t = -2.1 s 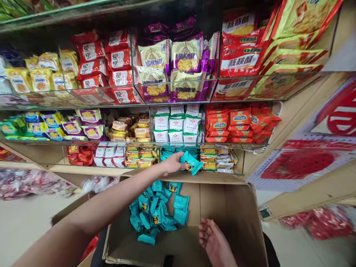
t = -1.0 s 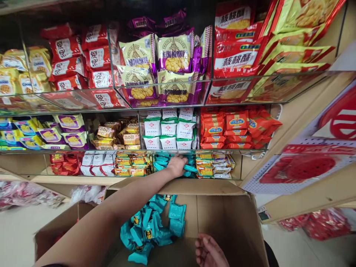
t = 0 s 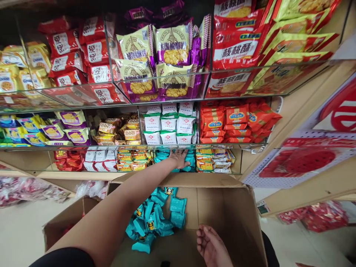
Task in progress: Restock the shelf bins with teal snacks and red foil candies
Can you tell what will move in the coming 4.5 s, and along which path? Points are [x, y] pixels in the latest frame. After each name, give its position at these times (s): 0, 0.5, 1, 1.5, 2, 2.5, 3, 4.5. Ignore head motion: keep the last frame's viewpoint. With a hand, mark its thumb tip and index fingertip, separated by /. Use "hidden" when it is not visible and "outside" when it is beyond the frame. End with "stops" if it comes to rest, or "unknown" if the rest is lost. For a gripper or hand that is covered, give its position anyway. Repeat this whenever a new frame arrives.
teal snack packet: hidden hidden hidden [176, 219] [190, 243] [176, 195] [186, 164] hidden
left hand: [190, 164]/[187, 151] [183, 196]/[189, 191] [166, 238]/[170, 239] [171, 213]/[173, 210] [187, 239]/[187, 220] [169, 193]/[164, 185] [181, 170]/[182, 162] [189, 167]/[193, 164]
right hand: [205, 228]/[202, 228] [205, 229]/[203, 228] [202, 231]/[201, 230] [195, 235]/[196, 229] [194, 236]/[192, 231] [196, 234]/[190, 233] [191, 236]/[187, 236] [185, 238]/[184, 238]

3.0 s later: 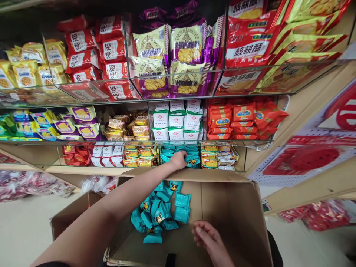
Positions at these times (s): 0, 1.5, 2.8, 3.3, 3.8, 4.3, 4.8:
teal snack packet: hidden hidden hidden hidden [179, 228] [187, 225] [189, 228]
left hand: [187, 165]/[188, 158] [194, 162]/[198, 159] [182, 184]/[187, 181] [145, 210]/[152, 202] [179, 223]/[181, 218] [179, 210]/[186, 219] [188, 229]/[185, 210]
right hand: [198, 227]/[194, 226] [192, 228]/[191, 229] [193, 230]/[192, 232] [191, 233]/[193, 238] unknown

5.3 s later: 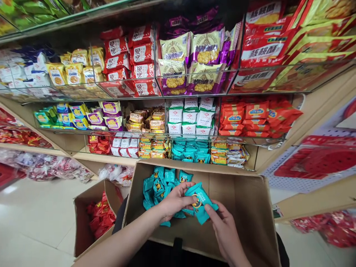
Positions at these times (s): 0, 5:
left hand: [200, 199]/[197, 190] [179, 150]/[180, 149]

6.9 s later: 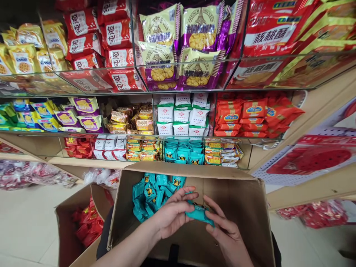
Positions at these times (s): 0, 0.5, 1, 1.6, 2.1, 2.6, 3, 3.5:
teal snack packet: [199, 215] [196, 212] [185, 184] [176, 159] [167, 157] [172, 157] hidden hidden
left hand: [195, 208]/[195, 191] [197, 226]/[198, 193] [163, 185]/[170, 166] [159, 176]/[161, 160] [160, 160]/[164, 148] [164, 161]/[169, 156] [168, 162]/[169, 160] [169, 160]/[171, 160]
right hand: [209, 227]/[207, 215] [206, 218]/[205, 205] unknown

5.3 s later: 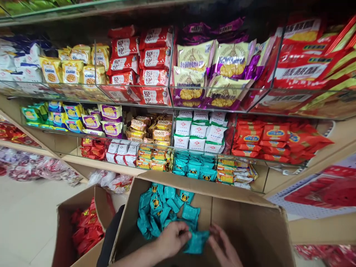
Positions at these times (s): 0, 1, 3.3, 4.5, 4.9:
teal snack packet: [196, 242] [210, 225] hidden hidden hidden
left hand: [188, 240]/[187, 245] [211, 241]/[203, 203] [199, 178]/[202, 160] [217, 178]/[215, 161] [214, 175]/[211, 159]

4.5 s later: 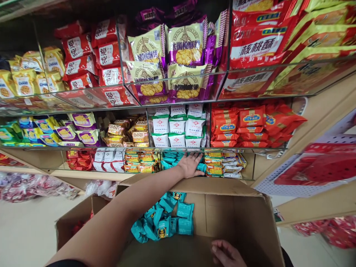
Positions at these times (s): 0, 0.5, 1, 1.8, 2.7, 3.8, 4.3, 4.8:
left hand: [204, 172]/[202, 154] [201, 169]/[198, 153] [177, 173]/[175, 155] [170, 162]/[168, 162] [177, 171]/[179, 166] [170, 163]/[176, 160] [184, 168]/[184, 162] [187, 164]/[185, 160]

